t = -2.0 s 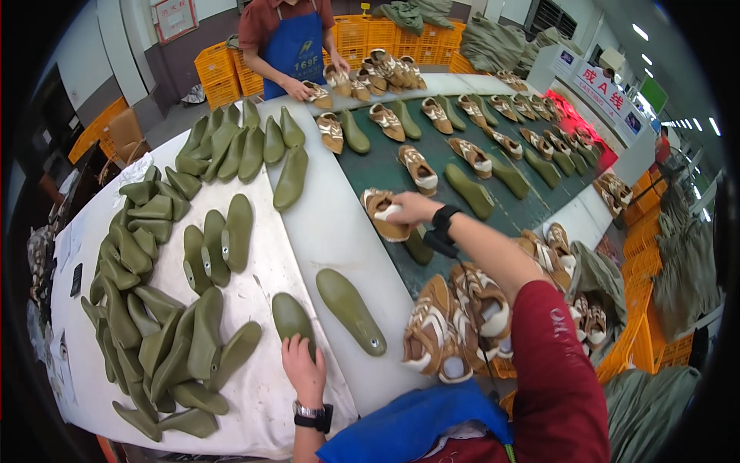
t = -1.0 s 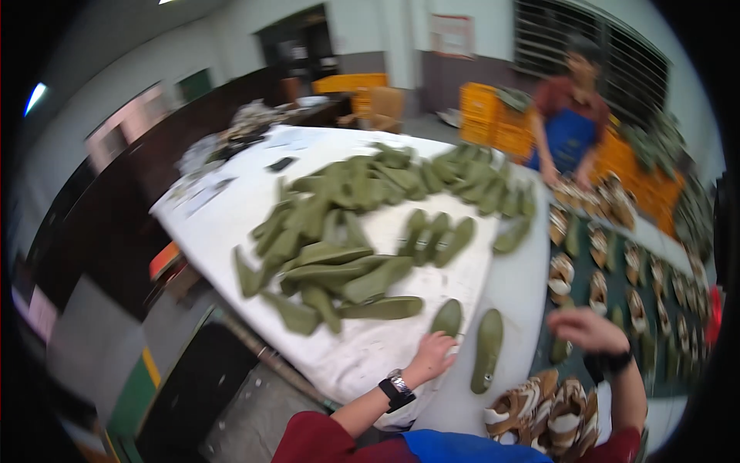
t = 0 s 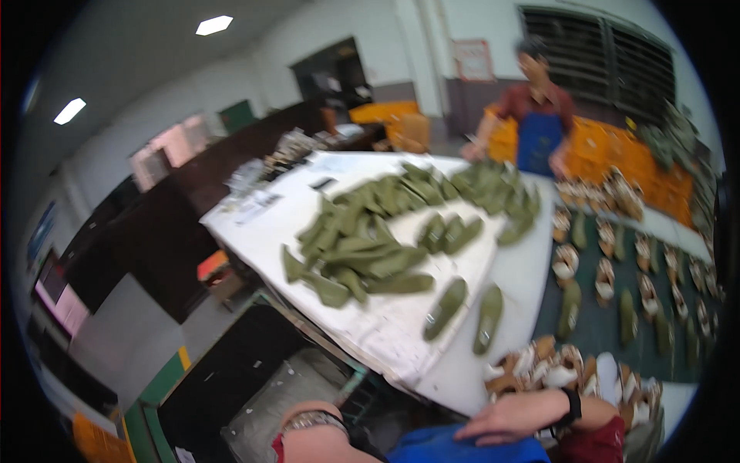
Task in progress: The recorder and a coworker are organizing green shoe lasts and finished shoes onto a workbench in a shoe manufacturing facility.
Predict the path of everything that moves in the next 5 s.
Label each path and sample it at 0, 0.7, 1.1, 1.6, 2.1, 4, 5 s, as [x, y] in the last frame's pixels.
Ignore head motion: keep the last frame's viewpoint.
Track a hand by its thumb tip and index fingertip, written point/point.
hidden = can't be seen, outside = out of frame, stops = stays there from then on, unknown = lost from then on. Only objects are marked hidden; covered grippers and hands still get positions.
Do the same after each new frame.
green shoe last: [488, 318] [488, 318] [488, 318] [488, 318] [504, 310] [516, 308] [516, 307]
green shoe last: [445, 308] [445, 308] [450, 301] [455, 298] [479, 301] [492, 302] [494, 301]
green shoe last: [400, 284] [400, 284] [422, 306] [431, 309] [456, 305] [468, 303] [468, 303]
green shoe last: [398, 262] [412, 262] [421, 285] [442, 306] stops
green shoe last: [369, 260] [369, 260] [369, 260] [369, 260] [369, 260] [409, 288] [419, 296]
green shoe last: hidden hidden [393, 246] [393, 246] [393, 246] [393, 246] [414, 265]
right hand: [482, 444]/[460, 437] [454, 356]/[453, 347] [441, 331]/[458, 313] [444, 327]/[461, 311] [478, 326]/[500, 312] [484, 325]/[499, 323] [483, 326]/[497, 325]

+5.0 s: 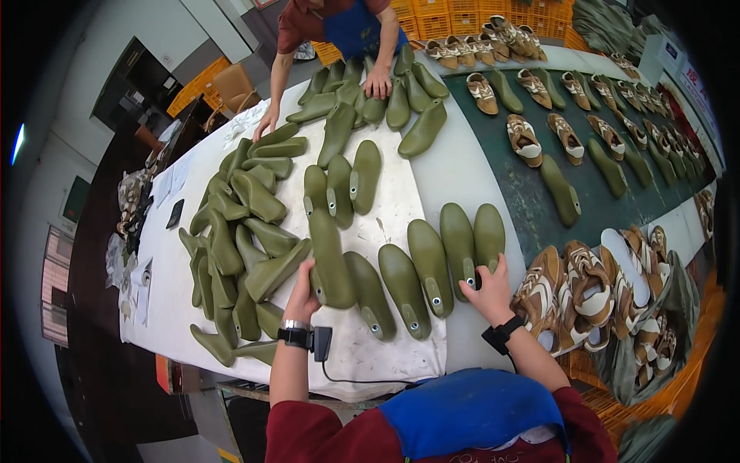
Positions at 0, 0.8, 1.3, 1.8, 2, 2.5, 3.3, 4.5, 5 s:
green shoe last: [489, 237] [483, 235] [493, 238] [495, 242] [497, 257] stops
green shoe last: [330, 260] [388, 134] [388, 134] [388, 134] [388, 134] [388, 134] [388, 134] hidden hidden
green shoe last: [276, 271] [302, 277] [332, 292] [342, 304] [341, 310] [347, 293] [341, 286] [349, 299] [342, 302]
left hand: [313, 259]/[330, 257] [302, 290]/[295, 262] [340, 285]/[314, 280] [348, 313]/[325, 296] [347, 305]/[323, 296] [363, 309]/[342, 308] [358, 319]/[341, 320] [359, 304]/[341, 305] [358, 310]/[342, 311]
right hand: [466, 285]/[481, 272] [464, 284]/[479, 270] [459, 279]/[473, 260] [482, 276]/[477, 267] [489, 284]/[479, 276] [638, 136]/[639, 138] [532, 163]/[531, 160] [513, 309]/[510, 305] [485, 286]/[482, 272]

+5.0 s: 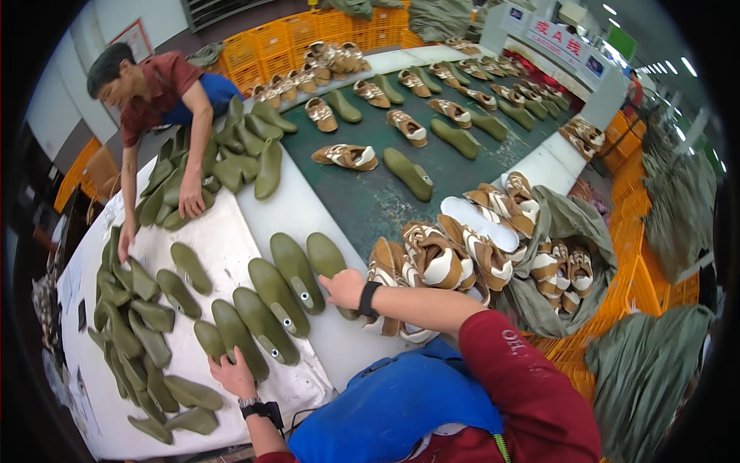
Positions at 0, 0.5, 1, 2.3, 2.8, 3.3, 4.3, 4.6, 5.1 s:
green shoe last: [330, 266] [348, 218] [365, 203] stops
green shoe last: [215, 347] [214, 344] [212, 343] hidden [230, 355] stops
gray-green woven sack: [560, 264] [560, 264] [560, 264] [560, 264] [560, 264] [560, 264] [563, 256] [586, 249] [580, 247]
brown and white shoe upper: hidden hidden hidden hidden hidden hidden [566, 268] [559, 255] [570, 250]
left hand: [236, 352]/[226, 358] [235, 352]/[227, 359] [237, 352]/[226, 360] [243, 344]/[227, 341] [309, 337]/[296, 318] [358, 337]/[352, 311] [506, 304]/[509, 301] [546, 297]/[550, 294] [537, 301]/[541, 299]
right hand: [332, 293]/[326, 282] [345, 228]/[349, 214] [359, 200]/[359, 197] [336, 215]/[321, 205] [453, 296]/[465, 275] [545, 281]/[548, 273] [547, 286]/[553, 268] [557, 262]/[567, 247] [523, 302]/[527, 287]

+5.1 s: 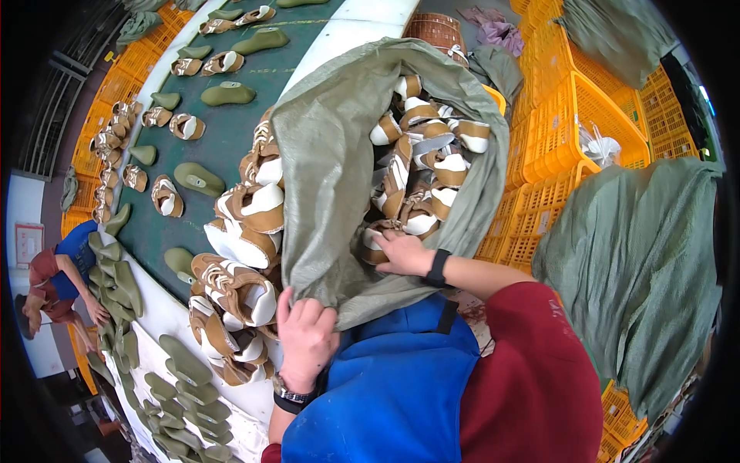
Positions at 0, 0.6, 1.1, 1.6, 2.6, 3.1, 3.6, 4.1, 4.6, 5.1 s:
gray-green woven sack: [387, 185] [380, 181] [392, 181] [403, 182] [406, 189] [408, 159] [413, 201] [394, 301] [386, 221] [395, 195]
brown and white shoe upper: [377, 242] [363, 210] [386, 217] [406, 247] [417, 144] hidden hidden hidden hidden hidden
left hand: [329, 326]/[331, 322] [300, 321]/[302, 311] [318, 319]/[321, 309] [346, 278]/[326, 242] [390, 328]/[379, 274] [274, 161]/[282, 143] [379, 341]/[370, 317] [378, 414]/[401, 388] [350, 338]/[352, 300] [358, 310]/[345, 302]
right hand: [381, 263]/[378, 239] [372, 220]/[375, 220] [397, 227]/[388, 224] [459, 285]/[456, 300] [459, 191]/[470, 154] [541, 75]/[523, 62] [514, 239]/[501, 236] [441, 248]/[425, 225] [476, 162]/[468, 165] [434, 222]/[424, 205]

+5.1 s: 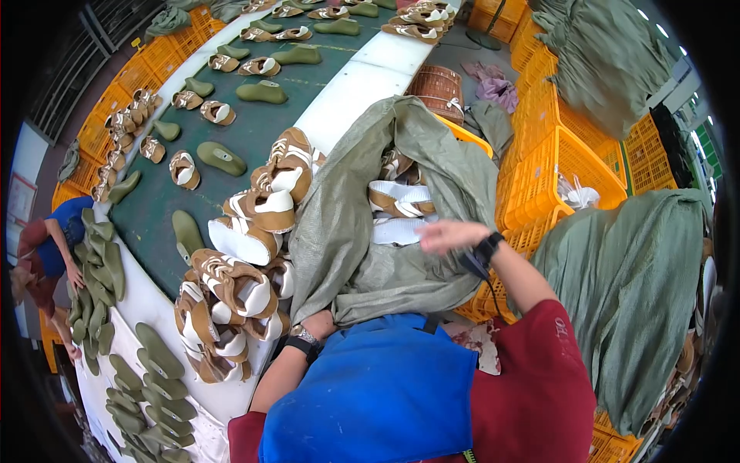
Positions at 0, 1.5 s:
gray-green woven sack: [393, 218] [279, 335]
left hand: [341, 326]/[329, 318] [217, 408]/[204, 395]
right hand: [424, 246]/[416, 234] [221, 411]/[208, 405]

